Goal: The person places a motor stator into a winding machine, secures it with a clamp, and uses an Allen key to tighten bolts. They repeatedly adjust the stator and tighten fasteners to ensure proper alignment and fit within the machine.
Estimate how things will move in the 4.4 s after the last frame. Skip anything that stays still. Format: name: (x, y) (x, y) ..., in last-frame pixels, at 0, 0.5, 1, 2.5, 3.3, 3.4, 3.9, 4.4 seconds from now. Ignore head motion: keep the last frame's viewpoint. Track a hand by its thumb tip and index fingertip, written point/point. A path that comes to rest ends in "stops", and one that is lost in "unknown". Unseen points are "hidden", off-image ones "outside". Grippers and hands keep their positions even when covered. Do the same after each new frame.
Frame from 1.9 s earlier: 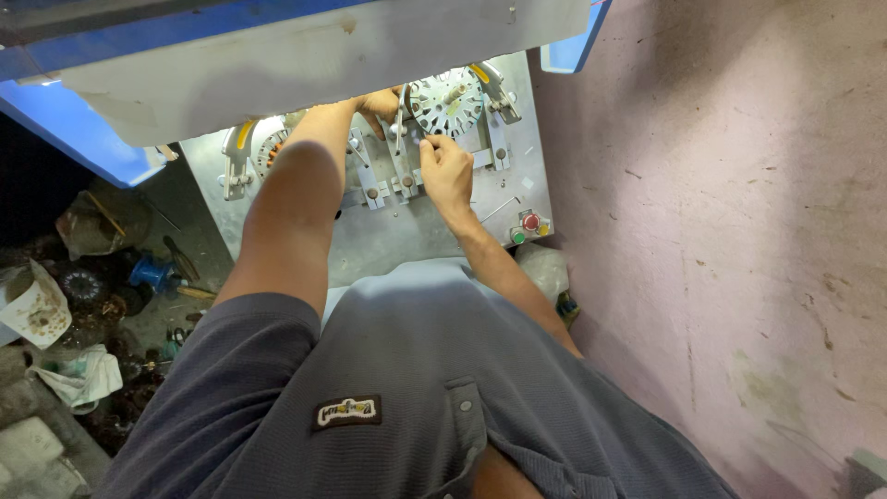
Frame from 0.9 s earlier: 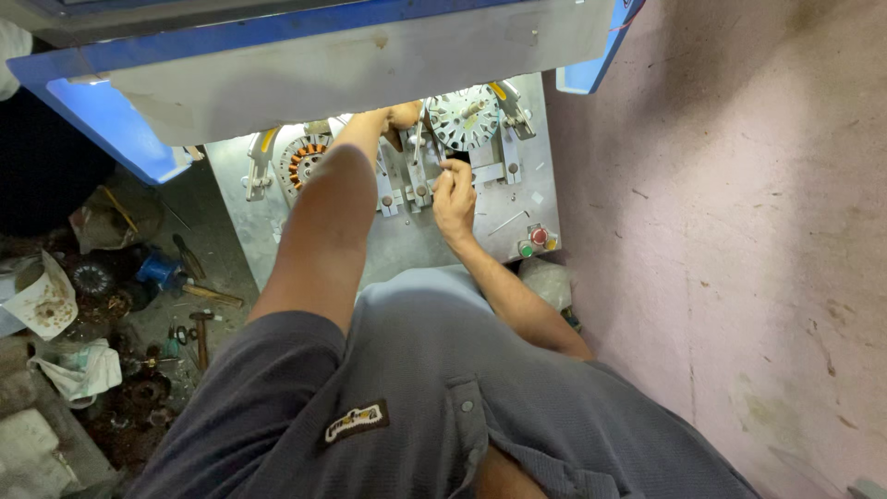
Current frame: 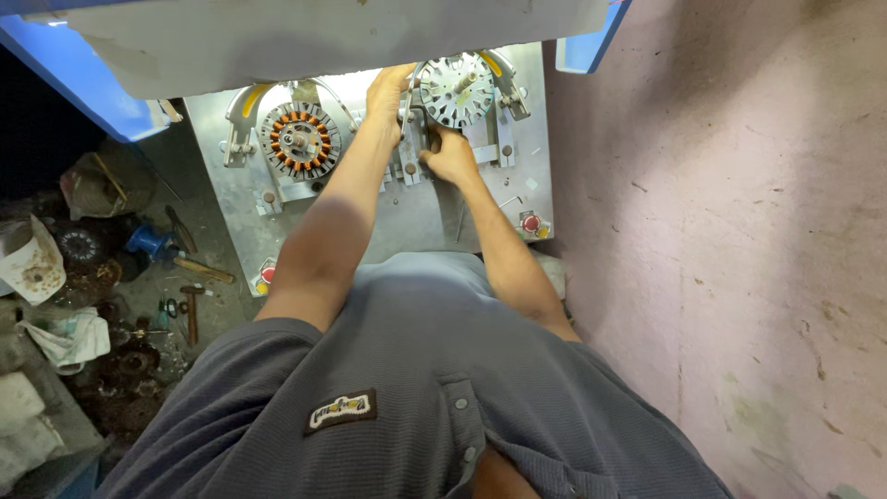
large steel Allen key: (425, 144) (436, 139) (448, 132) (428, 140) (433, 137) (430, 126) (414, 132) (423, 128)
left hand: (417, 59)/(414, 63) (411, 65)/(419, 70) (422, 66)/(426, 73) (418, 73)/(421, 80) (403, 52)/(411, 54) (405, 51)/(414, 49) (401, 52)/(413, 54) (395, 43)/(408, 45)
right hand: (422, 154)/(430, 129) (440, 131)/(440, 132) (454, 130)/(433, 120) (427, 127)/(429, 135) (418, 135)/(420, 130) (430, 135)/(428, 117) (416, 141)/(417, 134) (427, 115)/(422, 118)

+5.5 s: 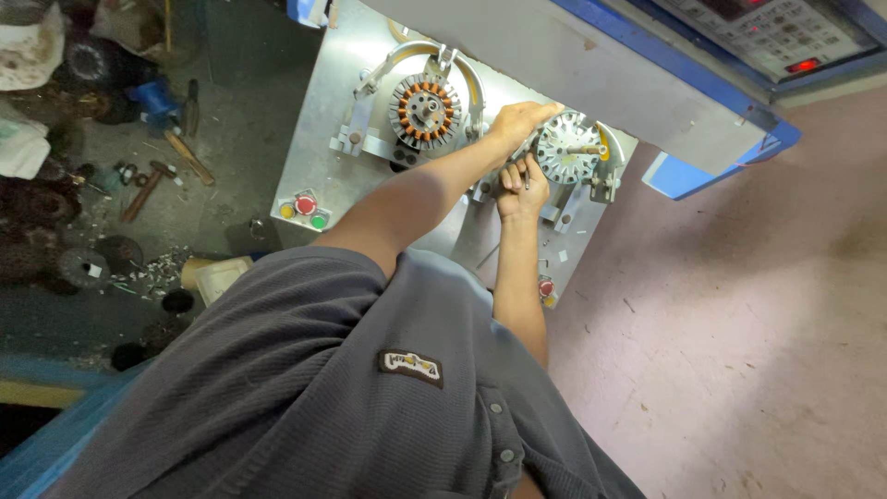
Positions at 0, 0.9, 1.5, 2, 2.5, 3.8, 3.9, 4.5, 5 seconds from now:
large steel Allen key: (525, 175) (513, 173) (513, 168) (513, 168) (516, 172) (533, 192) (526, 185) (517, 183) (518, 182)
left hand: (557, 107)/(556, 120) (556, 109)/(554, 121) (554, 107)/(554, 121) (554, 106)/(555, 116) (558, 114)/(557, 125) (574, 132)/(570, 143) (571, 131)/(564, 145) (572, 129)/(567, 139) (570, 128)/(565, 138)
right hand: (533, 155)/(529, 161) (528, 148)/(519, 163) (520, 150)/(520, 152) (519, 151)/(521, 150) (522, 155)/(519, 153) (540, 185)/(539, 180) (535, 175)/(531, 175) (526, 168)/(522, 175) (525, 170)/(523, 178)

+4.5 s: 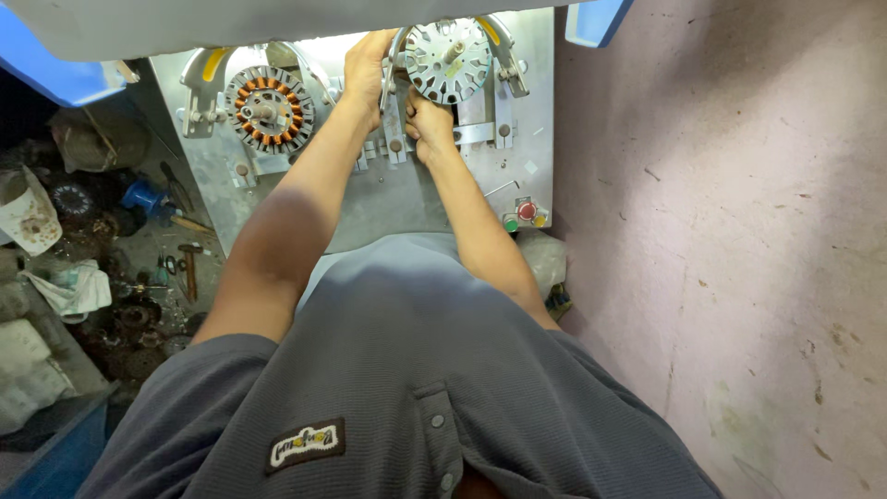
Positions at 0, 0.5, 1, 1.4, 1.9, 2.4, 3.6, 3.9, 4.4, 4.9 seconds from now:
large steel Allen key: (412, 108) (410, 108) (417, 108) (422, 107) (428, 107) (428, 119) (432, 144) (441, 137) (495, 105) (468, 91)
left hand: (393, 23)/(404, 36) (391, 23)/(401, 35) (395, 29)/(402, 41) (399, 35)/(405, 44) (409, 34)/(417, 48) (400, 40)/(404, 41) (431, 100)/(434, 101) (439, 99)/(437, 99) (445, 96)/(443, 78) (443, 95)/(450, 74)
right hand: (412, 86)/(410, 97) (408, 89)/(412, 100) (416, 94)/(417, 90) (415, 95)/(415, 90) (426, 96)/(428, 94) (424, 103)/(419, 103) (426, 155)/(436, 149) (442, 155)/(449, 148) (492, 113)/(487, 94) (474, 70)/(457, 55)

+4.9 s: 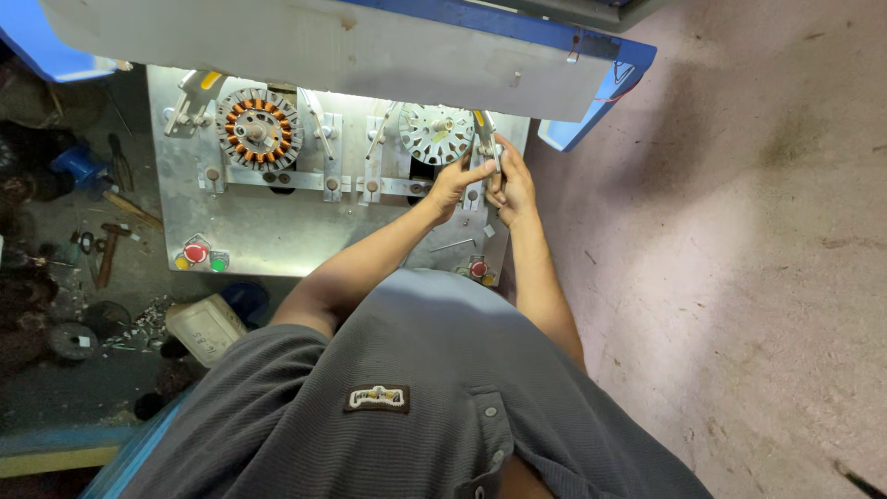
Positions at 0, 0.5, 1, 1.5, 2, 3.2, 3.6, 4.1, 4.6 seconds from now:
large steel Allen key: (499, 166) (498, 170) (500, 169) (497, 169) hidden hidden hidden hidden (499, 191)
left hand: (487, 166)/(489, 150) (496, 140)/(498, 145) (491, 138)/(498, 147) (492, 137)/(496, 139) (517, 200)/(530, 175) (493, 169)/(492, 149) (497, 169)/(498, 149) (496, 165)/(497, 149) (483, 169)/(488, 161)
right hand: (509, 152)/(495, 137) (506, 148)/(494, 142) (509, 147)/(493, 140) (506, 148)/(494, 141) (515, 151)/(505, 140) (504, 147)/(494, 155) (511, 159)/(497, 161) (488, 150)/(505, 151) (506, 159)/(506, 144)

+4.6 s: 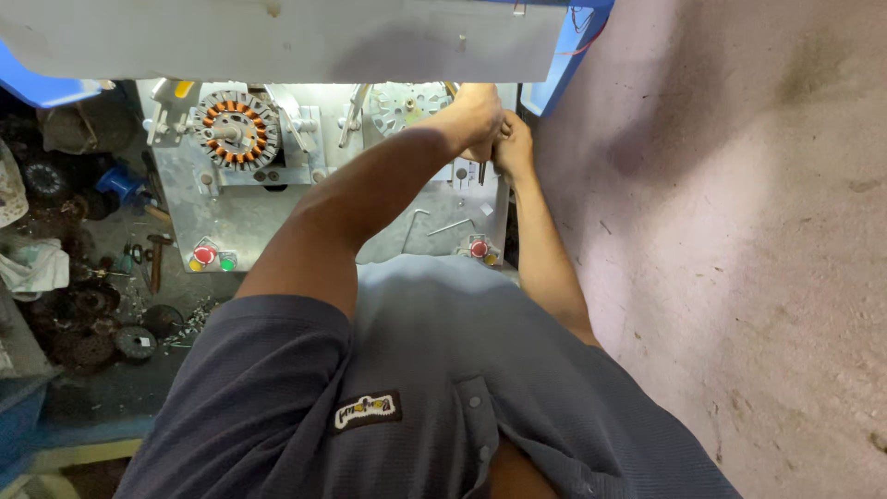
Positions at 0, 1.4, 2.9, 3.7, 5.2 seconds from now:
large steel Allen key: (484, 166) (485, 147) (485, 151) (475, 150) (498, 143)
left hand: (463, 145)/(468, 136) (470, 155)/(463, 111) (473, 179)/(465, 140) (472, 182)/(465, 139) (472, 172)/(463, 131)
right hand: (488, 132)/(486, 116) (476, 129)/(481, 131) (485, 130)/(482, 135) (479, 129)/(479, 131) (500, 116)/(494, 125)

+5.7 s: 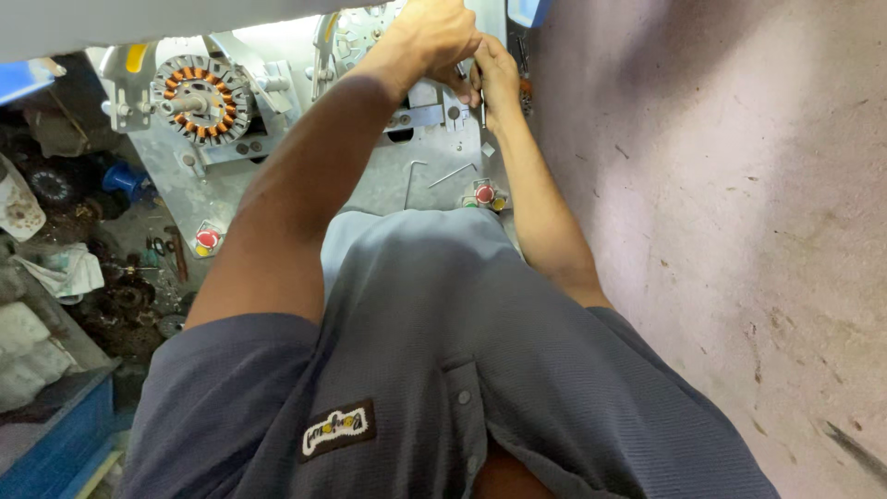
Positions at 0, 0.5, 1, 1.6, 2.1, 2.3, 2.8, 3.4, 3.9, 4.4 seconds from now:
large steel Allen key: (482, 100) (466, 61) (463, 57) (476, 79) (505, 93) (484, 78) (494, 86) (474, 69) (495, 80) (494, 88)
left hand: (462, 100)/(447, 53) (451, 96)/(436, 48) (456, 97)/(448, 48) (463, 94)/(450, 47) (473, 81)/(478, 29) (473, 80)/(478, 26) (468, 85)/(469, 34) (459, 91)/(456, 29) (463, 91)/(452, 46) (463, 93)/(450, 44)
right hand: (479, 43)/(466, 39) (472, 49)/(463, 40) (468, 49)/(456, 49) (477, 39)/(469, 43) (485, 55)/(483, 49) (484, 41)/(482, 33) (474, 41)/(487, 52) (476, 42)/(467, 36) (476, 32)/(481, 39) (478, 36)/(472, 47)

